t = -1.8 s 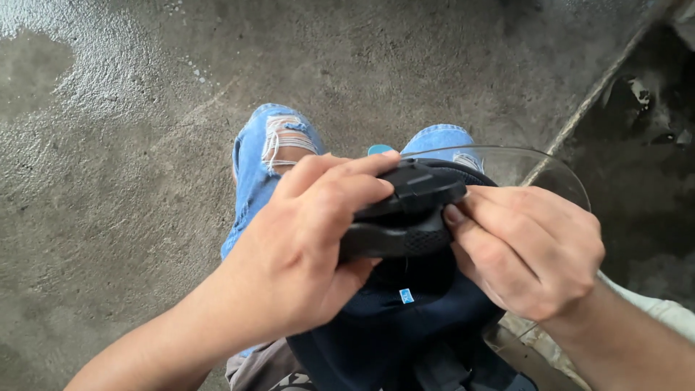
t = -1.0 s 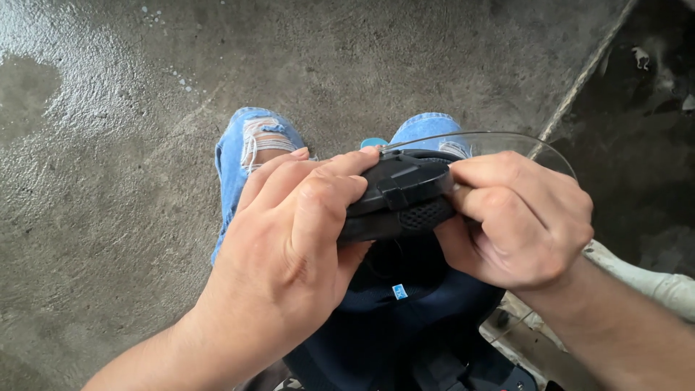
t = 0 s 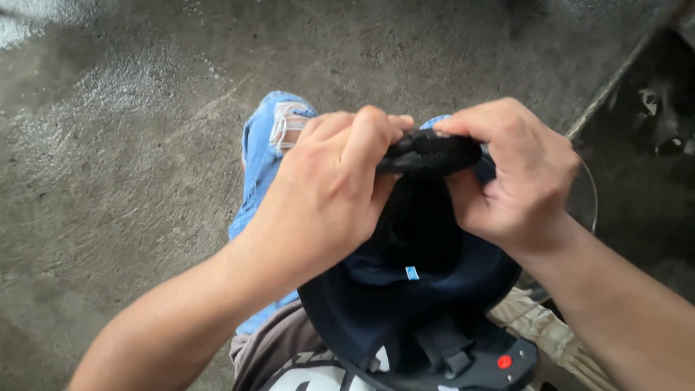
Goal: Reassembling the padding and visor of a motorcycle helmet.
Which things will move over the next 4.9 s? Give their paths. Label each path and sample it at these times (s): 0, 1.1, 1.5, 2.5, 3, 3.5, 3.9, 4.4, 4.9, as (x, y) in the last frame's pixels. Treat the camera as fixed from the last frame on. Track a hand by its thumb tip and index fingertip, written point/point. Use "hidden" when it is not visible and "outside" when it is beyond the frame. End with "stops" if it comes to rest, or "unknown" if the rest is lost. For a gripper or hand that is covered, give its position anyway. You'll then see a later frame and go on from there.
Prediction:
black motorcycle helmet with navy padding and clear visor: (413, 261) (408, 256) (412, 251) (417, 241) (416, 239) (418, 237) (420, 245) (435, 239) (445, 230)
left hand: (396, 171)/(399, 133) (391, 193)/(427, 170) (408, 213)/(414, 206) (413, 217)/(407, 202) (419, 214)/(416, 197) (422, 202)/(442, 150) (422, 145)/(427, 119) (420, 164)/(446, 154) (403, 171)/(410, 169)
right hand: (445, 145)/(453, 125) (445, 157)/(478, 138) (462, 165)/(485, 171) (474, 151)/(498, 159) (459, 152)/(508, 163) (471, 161)/(533, 129) (459, 139)/(456, 116) (458, 164)/(498, 137) (456, 199)/(450, 155)

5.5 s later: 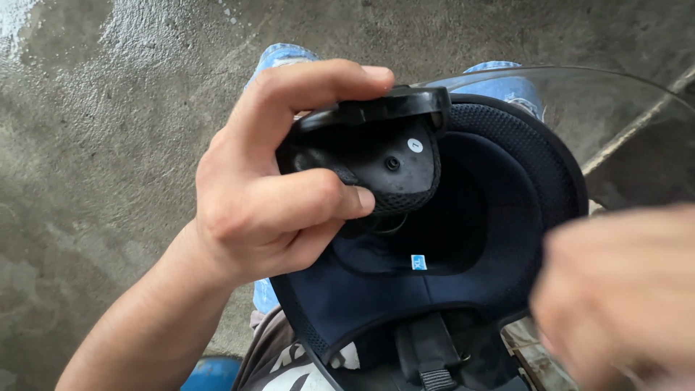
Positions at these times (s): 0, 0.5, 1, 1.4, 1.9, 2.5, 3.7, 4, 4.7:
black motorcycle helmet with navy padding and clear visor: (426, 237) (422, 224) (407, 228) (400, 223) (401, 217) (405, 216) (386, 218) (376, 210) (364, 202)
left hand: (368, 195)/(356, 193) (330, 115)/(329, 121) (334, 131)/(325, 140) (323, 130)/(329, 134) (326, 130)/(330, 141) (320, 138)/(334, 138) (337, 129)/(330, 139) (350, 129)/(337, 128) (355, 125)/(356, 80)

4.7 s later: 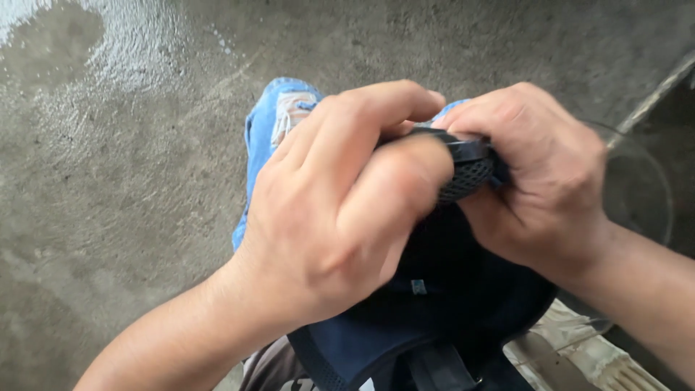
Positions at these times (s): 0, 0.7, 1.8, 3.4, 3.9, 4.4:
black motorcycle helmet with navy padding and clear visor: (418, 261) (419, 259) (417, 239) (447, 265) (443, 237) (444, 236)
left hand: (416, 190)/(430, 156) (404, 137)/(429, 105) (405, 118)/(442, 93) (413, 238)/(393, 238) (352, 153)/(366, 153) (352, 155)/(364, 155)
right hand: (440, 148)/(455, 132) (451, 121)/(467, 104) (465, 113)/(476, 96) (493, 187)/(520, 142) unknown

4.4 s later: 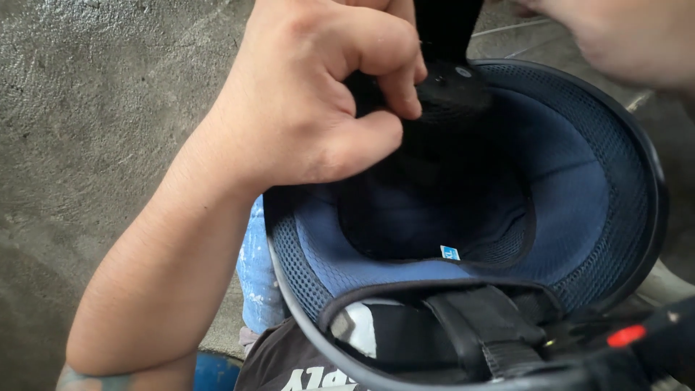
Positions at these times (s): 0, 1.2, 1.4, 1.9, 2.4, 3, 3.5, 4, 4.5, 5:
black motorcycle helmet with navy padding and clear visor: (458, 206) (450, 205) (459, 202) (462, 194) (473, 189) (489, 154) (503, 201) (496, 220) (494, 225) (494, 230)
left hand: (362, 111)/(378, 109) (382, 157)/(398, 142) (383, 151)/(387, 136) (402, 149)/(402, 137) (369, 83)/(370, 78) (329, 47)/(335, 44) (328, 84)/(340, 82) (397, 142)/(439, 144) (414, 155)/(448, 154) (424, 179)/(438, 174)
right hand: (526, 2)/(500, 19) (554, 39)/(524, 36) (579, 45)/(546, 42) (617, 267)/(588, 239) (633, 338)/(599, 325) (683, 314)/(658, 315) (643, 306)/(618, 301) (584, 276)/(558, 258) (571, 294)/(544, 274) (555, 267)/(537, 247)

